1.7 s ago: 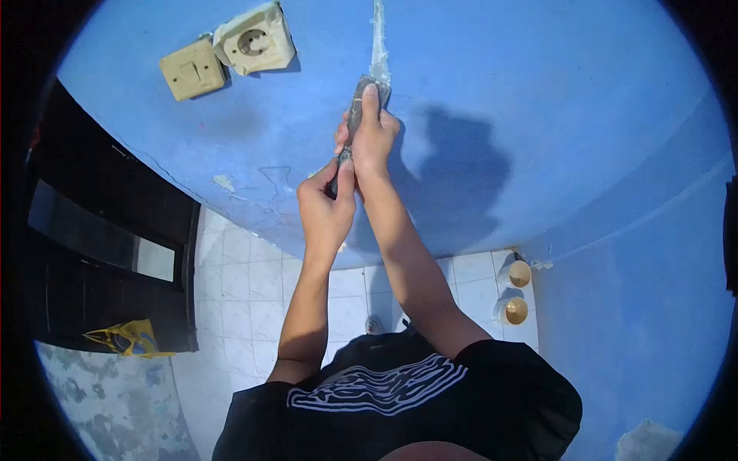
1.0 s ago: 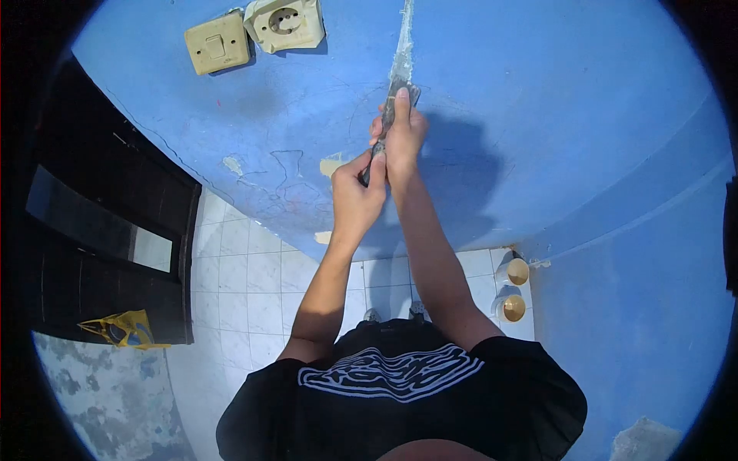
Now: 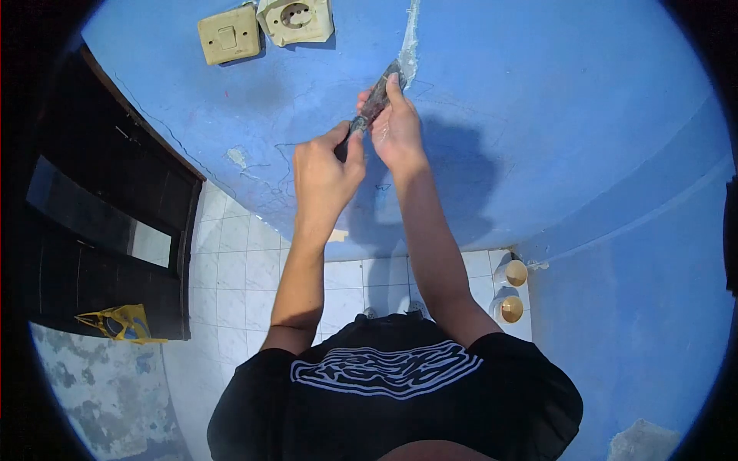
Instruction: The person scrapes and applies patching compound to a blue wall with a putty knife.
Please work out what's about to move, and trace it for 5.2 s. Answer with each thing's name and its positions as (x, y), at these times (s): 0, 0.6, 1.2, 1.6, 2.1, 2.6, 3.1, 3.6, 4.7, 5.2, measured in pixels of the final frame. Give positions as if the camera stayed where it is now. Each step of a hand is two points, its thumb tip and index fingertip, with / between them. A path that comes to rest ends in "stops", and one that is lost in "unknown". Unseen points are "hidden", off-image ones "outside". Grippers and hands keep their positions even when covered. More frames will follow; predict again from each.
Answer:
metal putty knife with dark handle: (369, 111) (358, 88) (374, 83) (366, 84) (360, 84) (359, 85) (365, 86) (368, 86) (375, 83) (381, 107)
left hand: (357, 130)/(353, 126) (344, 97)/(330, 92) (356, 105)/(357, 84) (347, 96)/(347, 82) (347, 97)/(340, 85) (350, 101)/(341, 89) (354, 104)/(347, 96) (356, 106)/(347, 97) (367, 108)/(356, 101) (373, 126)/(361, 133)
right hand: (399, 74)/(377, 85) (401, 61)/(372, 67) (403, 54)/(378, 64) (399, 55)/(373, 63) (397, 58)/(372, 66) (401, 58)/(378, 66) (401, 58)/(379, 66) (404, 60)/(379, 74) (411, 61)/(383, 73) (414, 72)/(395, 87)

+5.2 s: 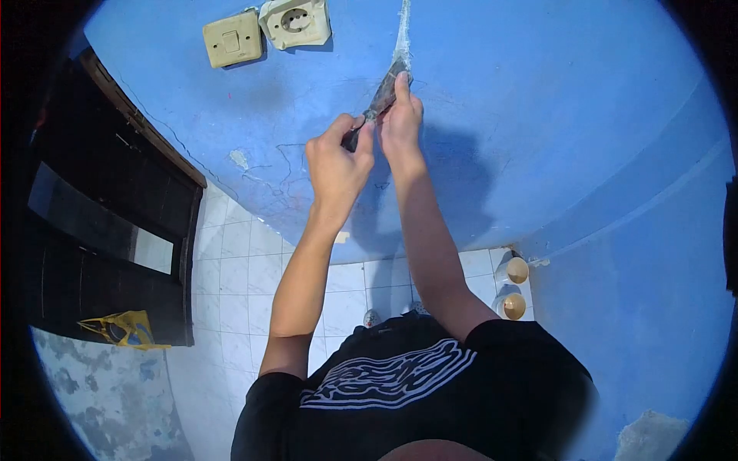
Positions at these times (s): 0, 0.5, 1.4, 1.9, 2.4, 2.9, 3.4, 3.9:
metal putty knife with dark handle: (378, 105) (386, 100) (389, 100) (392, 101) (394, 106) (396, 88) (393, 98) (394, 85)
left hand: (371, 123)/(360, 130) (378, 122)/(373, 126) (382, 124)/(380, 127) (384, 121)/(382, 123) (388, 125)/(386, 128) (389, 113)/(386, 115) (388, 115)/(384, 119) (391, 108)/(388, 112)
right hand: (408, 71)/(391, 86) (413, 65)/(399, 90) (410, 65)/(394, 87) (409, 60)/(397, 74) (409, 62)/(398, 76) (414, 53)/(400, 69) (411, 54)/(400, 73) (414, 43)/(402, 65)

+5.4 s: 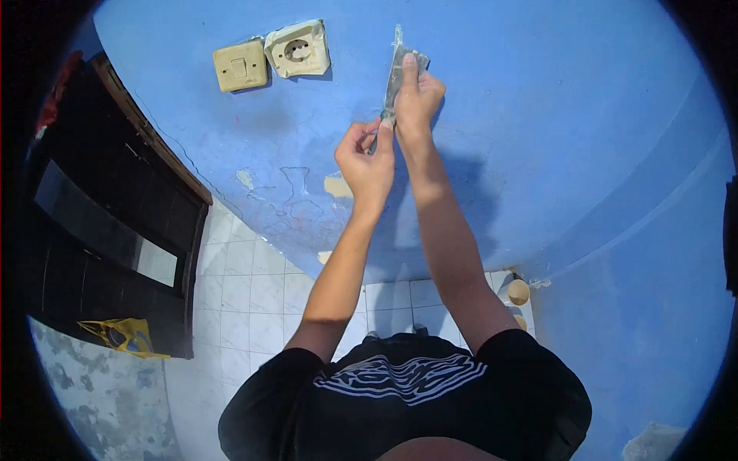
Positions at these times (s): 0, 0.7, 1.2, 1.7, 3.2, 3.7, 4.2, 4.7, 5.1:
metal putty knife with dark handle: (391, 103) (395, 93) (395, 92) (396, 99) (403, 120) (359, 255) (401, 201) (367, 143) (348, 122)
left hand: (385, 123)/(383, 126) (390, 109)/(387, 114) (389, 115)/(387, 119) (390, 114)/(388, 117) (392, 142)/(387, 144) (354, 273)/(355, 269) (398, 218)/(402, 210) (360, 170)/(356, 149) (337, 137)/(330, 125)
right hand: (408, 57)/(397, 82) (413, 45)/(402, 70) (411, 44)/(402, 73) (411, 43)/(403, 72) (411, 95)/(404, 103) (454, 319)/(454, 315) (413, 168)/(403, 177) (382, 111)/(371, 121) (381, 100)/(365, 107)

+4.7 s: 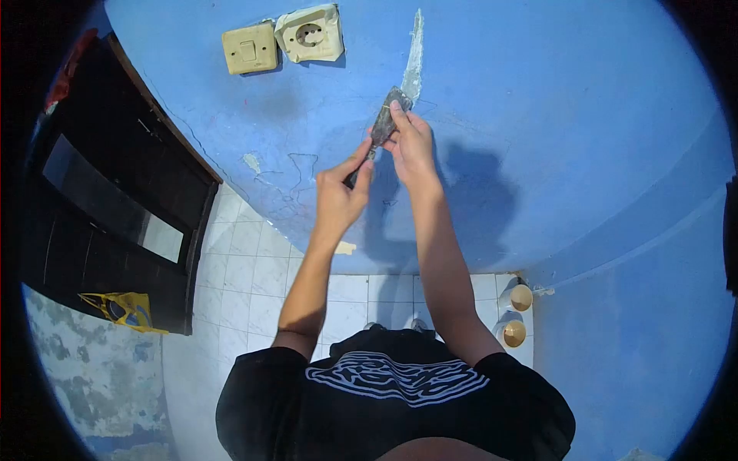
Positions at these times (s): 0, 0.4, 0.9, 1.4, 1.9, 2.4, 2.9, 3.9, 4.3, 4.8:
metal putty knife with dark handle: (378, 136) (359, 113) (405, 106) (355, 108) (373, 99) (409, 118) (411, 142) stops
left hand: (368, 163)/(366, 141) (345, 128)/(339, 115) (386, 116)/(381, 106) (347, 118)/(338, 112) (358, 110)/(349, 102) (403, 134)/(398, 126) (415, 131)/(420, 160) (406, 165)/(408, 144) stops
right hand: (396, 104)/(384, 113) (395, 92)/(378, 97) (439, 89)/(420, 92) (395, 86)/(375, 94) (411, 81)/(390, 88) (445, 92)/(425, 98) (424, 99)/(412, 111) (427, 108)/(415, 124) stops

